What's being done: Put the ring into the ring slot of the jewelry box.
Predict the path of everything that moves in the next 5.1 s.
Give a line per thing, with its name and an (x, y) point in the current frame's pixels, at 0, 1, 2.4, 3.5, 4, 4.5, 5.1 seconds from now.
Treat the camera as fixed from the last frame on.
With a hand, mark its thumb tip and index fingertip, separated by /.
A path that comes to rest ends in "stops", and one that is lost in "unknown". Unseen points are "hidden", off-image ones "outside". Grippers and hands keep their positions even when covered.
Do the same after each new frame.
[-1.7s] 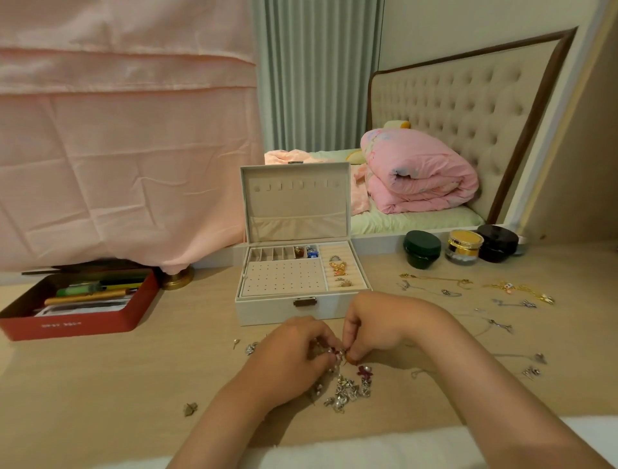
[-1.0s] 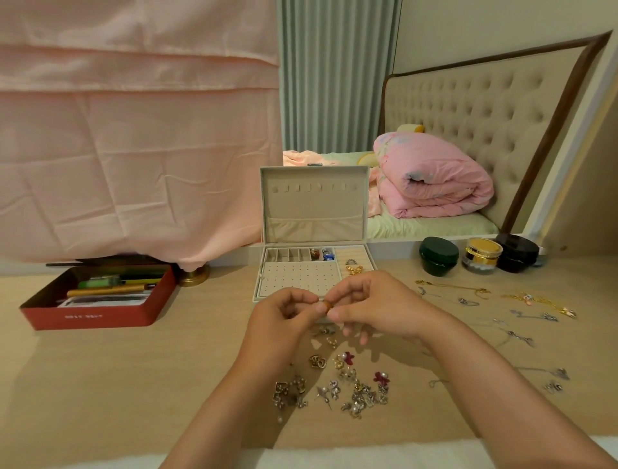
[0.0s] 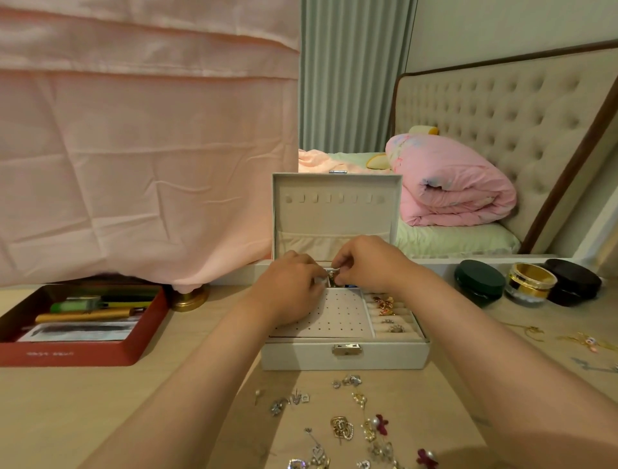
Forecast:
silver cluster earring: (351, 380) (351, 380) (322, 291) hidden hidden hidden hidden
silver crystal earring: (278, 406) (278, 406) (278, 406) (278, 406) (278, 406) (288, 369) (320, 274)
left hand: (322, 276)/(329, 269) (332, 369)/(338, 367) (315, 292)/(317, 297) (293, 327)/(298, 330) (282, 409)/(284, 390) (284, 377)/(282, 373) (312, 274)/(318, 267)
right hand: (335, 279)/(332, 272) (349, 363)/(335, 353) (332, 294)/(326, 294) (309, 334)/(303, 337) (282, 398)/(273, 388) (291, 368)/(291, 367) (326, 265)/(318, 271)

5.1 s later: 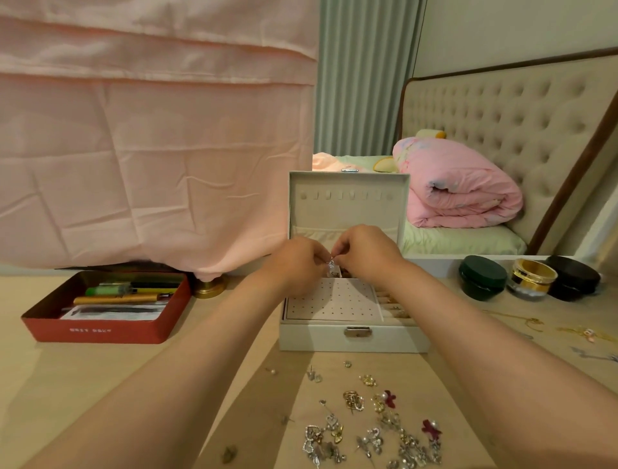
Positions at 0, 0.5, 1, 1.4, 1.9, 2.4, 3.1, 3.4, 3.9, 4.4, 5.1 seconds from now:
gold openwork heart earring: (353, 400) (353, 400) (353, 400) (353, 400) (353, 400) (340, 394) (343, 369) (341, 344) (322, 262) (318, 259) (323, 273)
left hand: (326, 264)/(331, 258) (323, 267)/(334, 263) (331, 271)/(337, 262) (326, 271)/(330, 264) (337, 371)/(346, 367) (333, 393)/(343, 381) (335, 375)/(332, 370) (332, 344)/(332, 344) (316, 258)/(317, 256) (301, 256)/(314, 253) (317, 272)/(318, 276)
right hand: (338, 257)/(331, 262) (340, 261)/(331, 264) (342, 253)/(339, 260) (343, 263)/(335, 268) (347, 400)/(338, 384) (339, 405)/(335, 395) (346, 369)/(336, 357) (351, 347)/(341, 344) (330, 258)/(331, 251) (326, 254)/(323, 249) (337, 263)/(322, 268)

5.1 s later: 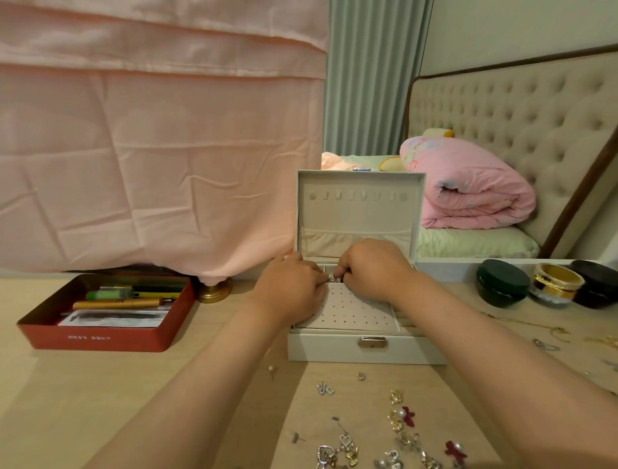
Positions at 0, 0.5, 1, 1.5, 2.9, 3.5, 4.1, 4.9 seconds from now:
gold flower stud earring: (396, 396) (396, 396) (396, 396) (381, 404) (325, 294) (299, 270) (306, 290) (306, 292)
left hand: (327, 276)/(328, 280) (343, 289)/(348, 277) (383, 399)/(387, 394) (383, 403)/(378, 400) (319, 291)/(325, 292) (296, 279)/(295, 268) (293, 290)/(296, 276) (295, 303)/(298, 293)
right hand: (348, 267)/(331, 272) (369, 279)/(357, 281) (401, 400)/(380, 388) (381, 403)/(378, 401) (331, 287)/(326, 292) (307, 274)/(305, 270) (308, 285)/(300, 285) (322, 306)/(313, 308)

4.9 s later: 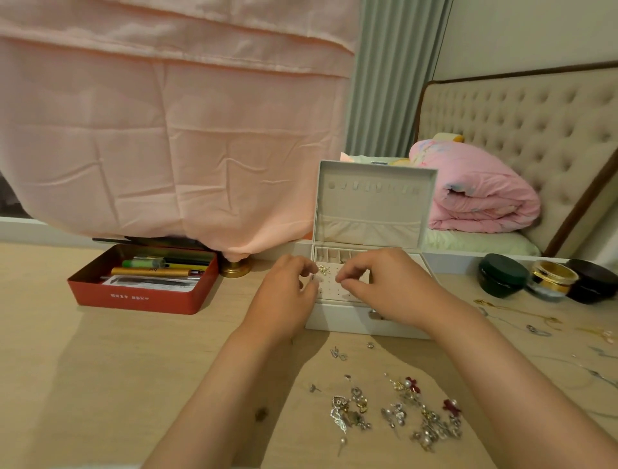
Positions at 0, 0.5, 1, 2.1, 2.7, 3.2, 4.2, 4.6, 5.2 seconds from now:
gold flower stud earring: (399, 386) (396, 383) (381, 374) (357, 324) (350, 263) (332, 266) (329, 268) (335, 275) (335, 275)
small silver stud earring: (335, 353) (335, 353) (335, 353) (335, 353) (335, 353) (335, 353) (335, 353) (335, 353) (331, 337)
left hand: (316, 277)/(319, 269) (379, 369)/(384, 367) (387, 376)/(388, 357) (349, 327)/(355, 326) (321, 264)/(325, 252) (326, 275)/(329, 257) (325, 275)/(326, 256) (329, 290)/(331, 283) (328, 340)/(335, 329)
right hand: (342, 279)/(334, 281) (399, 390)/(391, 377) (383, 372)/(383, 374) (356, 321)/(351, 318) (352, 263)/(349, 257) (336, 266)/(330, 262) (335, 266)/(326, 262) (335, 311)/(326, 313) (334, 331)/(332, 341)

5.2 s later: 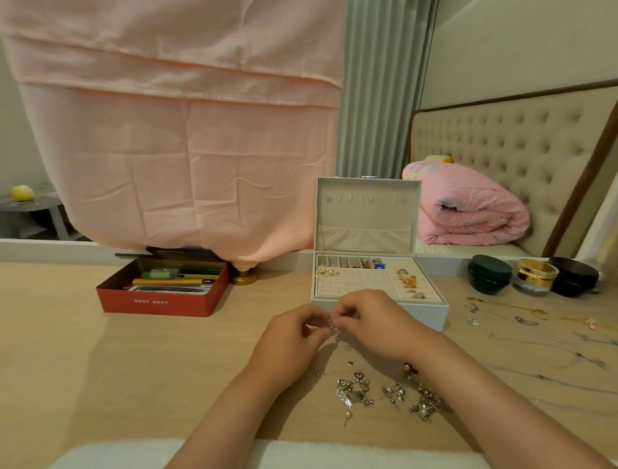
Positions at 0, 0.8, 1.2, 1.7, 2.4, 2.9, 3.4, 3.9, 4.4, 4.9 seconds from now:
small silver stud earring: (332, 327) (328, 307) (325, 293) (322, 268) (319, 283) (323, 286) stops
small square stud earring: (346, 346) (346, 346) (346, 346) (346, 346) (346, 346) (346, 346) (361, 331) (352, 320) (344, 292) (341, 290)
left hand: (330, 328)/(335, 318) (322, 310)/(326, 301) (326, 299)/(326, 303) (317, 272)/(320, 264) (312, 286)/(315, 276) (314, 288)/(315, 276) (359, 335)/(361, 330) (346, 320)/(352, 309) (341, 295)/(354, 293) (342, 294)/(350, 292)
right hand: (335, 320)/(333, 329) (331, 305)/(324, 303) (326, 299)/(325, 294) (323, 267)/(316, 261) (324, 282)/(315, 280) (329, 279)/(320, 278) (371, 326)/(355, 321) (359, 320)/(349, 314) (348, 295)/(346, 277) (345, 293)/(340, 278)

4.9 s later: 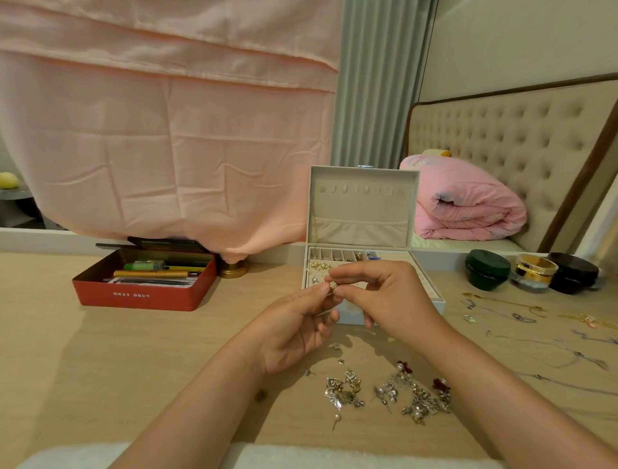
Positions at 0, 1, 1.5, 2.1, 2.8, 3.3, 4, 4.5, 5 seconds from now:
small square stud earring: (332, 285) (324, 274) (325, 278) (328, 280) (328, 280) hidden hidden hidden hidden
small pearl stud earring: hidden hidden hidden hidden (293, 325) (289, 289) (305, 272) (385, 270) (377, 289)
left hand: (334, 289)/(342, 287) (318, 273)/(322, 265) (317, 275)/(325, 272) (312, 273)/(317, 265) (291, 323)/(295, 319) (279, 282)/(287, 284) (304, 271)/(314, 271) (370, 272)/(371, 267) (372, 293)/(373, 279)
right hand: (337, 288)/(331, 272) (328, 271)/(324, 266) (331, 274)/(323, 276) (330, 273)/(324, 269) (295, 319)/(292, 317) (288, 293)/(281, 286) (308, 273)/(304, 270) (386, 269)/(381, 267) (386, 285)/(377, 287)

